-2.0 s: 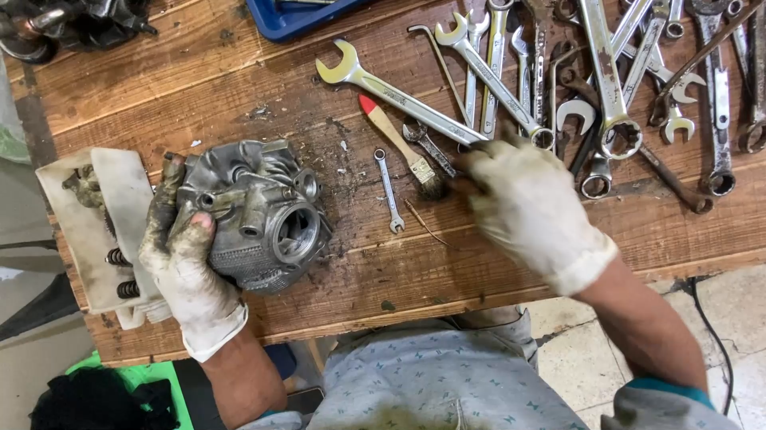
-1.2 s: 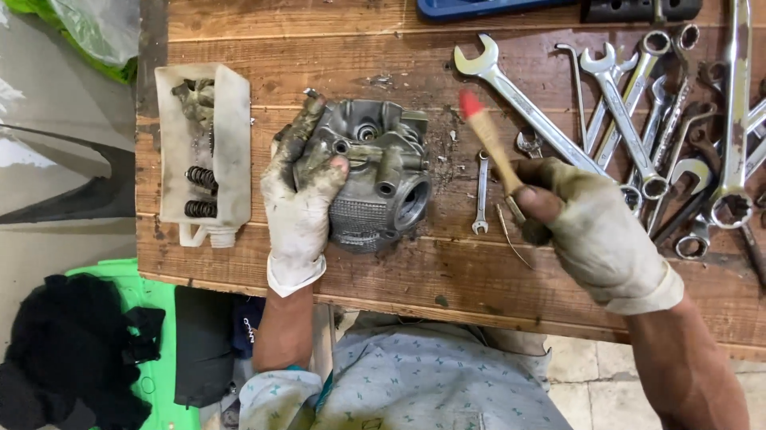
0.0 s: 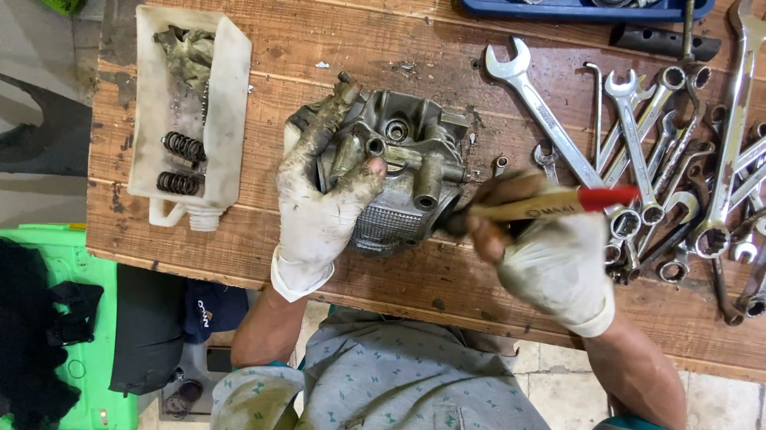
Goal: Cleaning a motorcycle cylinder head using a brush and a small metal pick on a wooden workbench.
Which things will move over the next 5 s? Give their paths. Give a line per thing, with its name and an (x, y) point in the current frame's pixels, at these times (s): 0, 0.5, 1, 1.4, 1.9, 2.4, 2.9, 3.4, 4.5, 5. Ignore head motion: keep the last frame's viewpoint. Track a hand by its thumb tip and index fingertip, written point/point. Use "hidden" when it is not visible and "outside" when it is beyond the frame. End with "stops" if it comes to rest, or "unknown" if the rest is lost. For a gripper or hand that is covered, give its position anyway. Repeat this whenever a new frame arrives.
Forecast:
grey metal cylinder head: (389, 171) (389, 169) (388, 172) (391, 173) (389, 172) (393, 170) (394, 166) (391, 171) (392, 188) (394, 188)
wooden brush with red tip: (535, 208) (507, 289) (524, 238) (581, 208) (527, 232) (469, 281) (482, 288) (537, 225) (540, 264) (521, 306)
left hand: (383, 160)/(348, 96) (384, 154)/(351, 91) (382, 156)/(348, 95) (383, 158)/(350, 95) (383, 162)/(349, 94) (387, 148)/(356, 87) (388, 145)/(357, 83) (385, 154)/(355, 94) (377, 205)/(337, 129) (379, 204)/(342, 127)
right hand: (486, 211)/(500, 202) (474, 246)/(476, 256) (458, 228)/(462, 222) (532, 206)/(539, 193) (468, 215)/(475, 216) (461, 249)/(444, 244) (455, 243)/(457, 254) (469, 223)/(468, 215) (489, 251)/(475, 245) (465, 277)/(472, 261)

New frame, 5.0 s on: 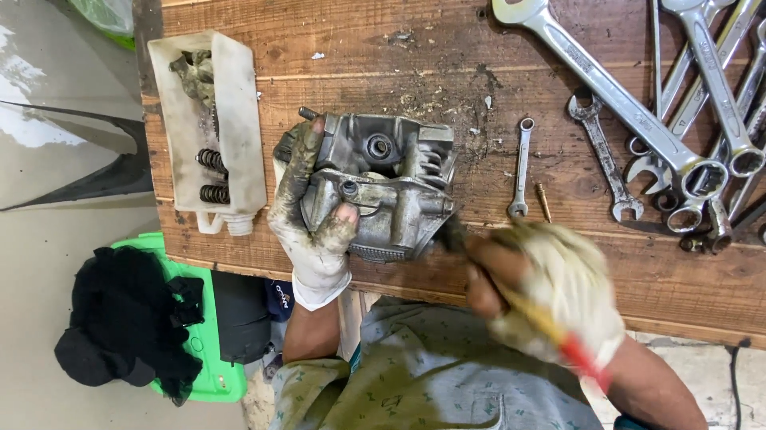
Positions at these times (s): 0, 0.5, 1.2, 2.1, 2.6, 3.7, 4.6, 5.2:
grey metal cylinder head: (373, 186) (374, 188) (377, 178) (378, 174) (380, 172) (441, 163) (461, 175) (454, 174)
wooden brush with red tip: (524, 305) (510, 244) (492, 335) (523, 219) (570, 250) (640, 287) (570, 170) (570, 172)
left hand: (351, 208)/(315, 130) (353, 210)/(315, 130) (355, 190)/(319, 117) (359, 179)/(320, 107) (360, 171)/(330, 97) (382, 120)/(386, 115) (418, 136)/(414, 79) (413, 136)/(403, 80)
right hand: (473, 269)/(475, 253) (478, 235)/(469, 242) (475, 289)/(463, 275) (508, 215)/(491, 210) (523, 236)/(521, 225) (626, 293)/(612, 243) (575, 186)/(617, 154) (543, 170)/(569, 200)

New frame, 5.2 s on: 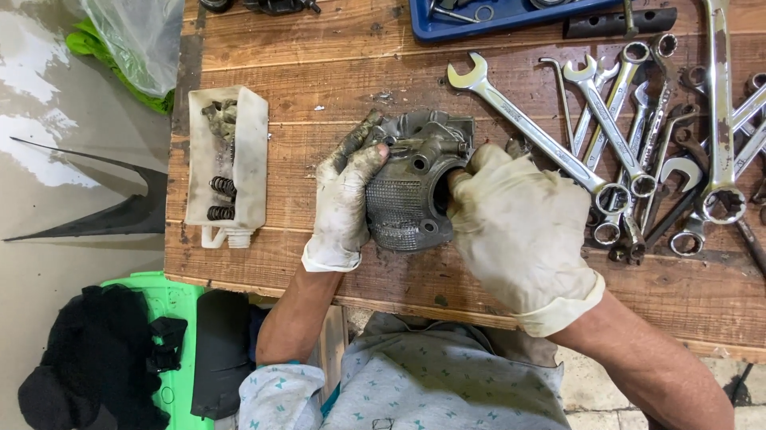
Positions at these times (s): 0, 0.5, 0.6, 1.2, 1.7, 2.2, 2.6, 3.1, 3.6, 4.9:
wooden brush with red tip: (514, 194) (515, 196) (515, 196) (515, 196) (515, 196) (515, 196) (515, 196) (515, 196) (515, 193) (502, 221)
left hand: (383, 148)/(379, 114) (390, 147)/(379, 115) (390, 148)/(378, 115) (378, 151)/(378, 117) (376, 150)/(376, 116) (376, 154)/(375, 120) (379, 153)/(379, 118) (376, 152)/(377, 117) (366, 151)/(372, 114) (371, 163)/(369, 128)
right hand: (475, 171)/(498, 196) (488, 193)/(485, 200) (491, 192)/(485, 196) (543, 296)/(545, 287) (584, 293)/(531, 264) (515, 231)/(508, 202) (512, 228)/(517, 195) (486, 205)/(502, 207) (530, 199)/(535, 177) (449, 219)/(471, 200)

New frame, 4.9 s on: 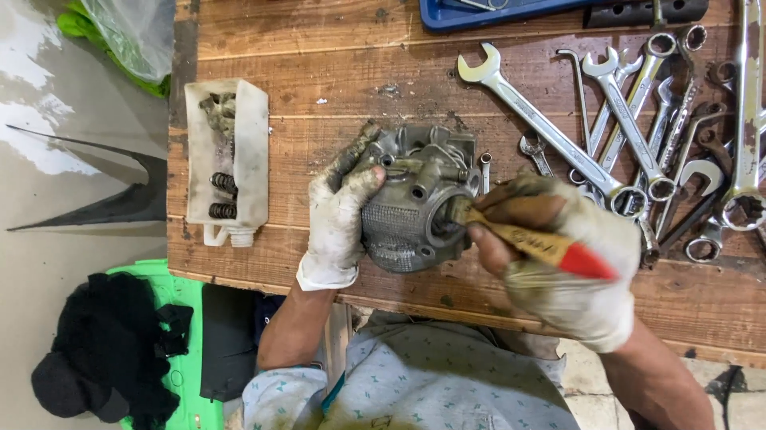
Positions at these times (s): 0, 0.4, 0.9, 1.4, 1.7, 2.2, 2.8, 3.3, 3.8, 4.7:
wooden brush with red tip: (517, 236) (557, 274) (513, 272) (524, 252) (497, 291) (486, 273) (523, 246) (512, 275) (537, 253) (535, 279)
right hand: (463, 237)/(488, 219) (522, 250)/(508, 267) (472, 252)/(493, 249) (453, 233)/(466, 245) (458, 262)/(475, 242) (453, 263)/(471, 237) (459, 235)/(465, 243) (466, 251)/(485, 241) (508, 243)/(513, 233) (492, 272)/(503, 257)

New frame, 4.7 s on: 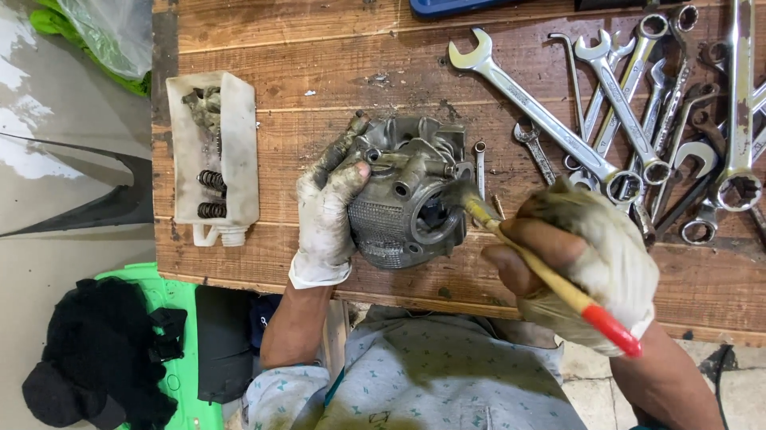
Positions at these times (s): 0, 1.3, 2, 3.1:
grey metal cylinder head: (407, 192) (411, 198) (393, 206) (410, 212)
wooden brush with red tip: (535, 266) (534, 264) (489, 301) (524, 298)
left hand: (365, 166)/(364, 121) (370, 176)/(365, 126) (350, 189)/(362, 134) (374, 199)/(374, 140)
right hand: (492, 261)/(502, 246) (524, 261)/(511, 261) (455, 295)/(450, 279) (484, 263)/(495, 262)

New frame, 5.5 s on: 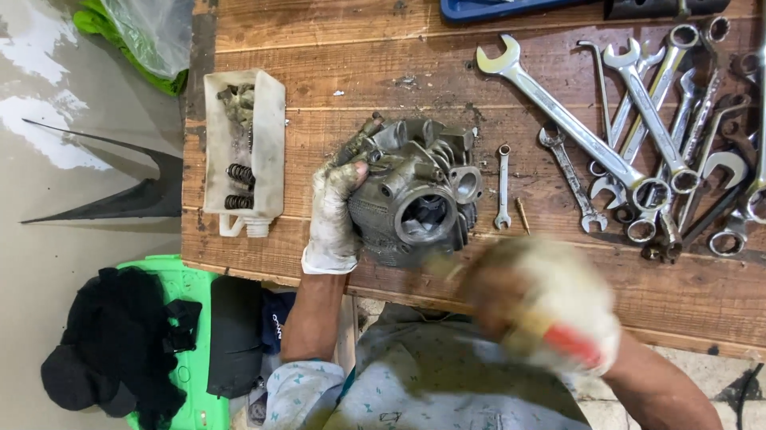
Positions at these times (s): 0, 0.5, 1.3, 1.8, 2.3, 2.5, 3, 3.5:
grey metal cylinder head: (414, 192) (415, 198) (424, 201) (429, 200) (433, 201) (427, 204) (413, 194) (410, 195)
wooden brush with red tip: (509, 308) (514, 332) (549, 274) (510, 240) (545, 185) (536, 171) (550, 209) (561, 171)
left hand: (365, 165)/(379, 124) (371, 172)/(382, 130) (385, 177)/(389, 133) (392, 176)/(395, 132) (395, 181)/(396, 134) (393, 181)/(394, 132) (371, 170)/(384, 123) (365, 171)/(381, 122)
right hand: (500, 328)/(484, 317) (529, 300)/(540, 317) (513, 220)/(513, 227) (475, 233)/(494, 221) (500, 167)/(508, 192) (489, 153)/(517, 182) (495, 192)/(517, 203) (511, 175)/(506, 184)

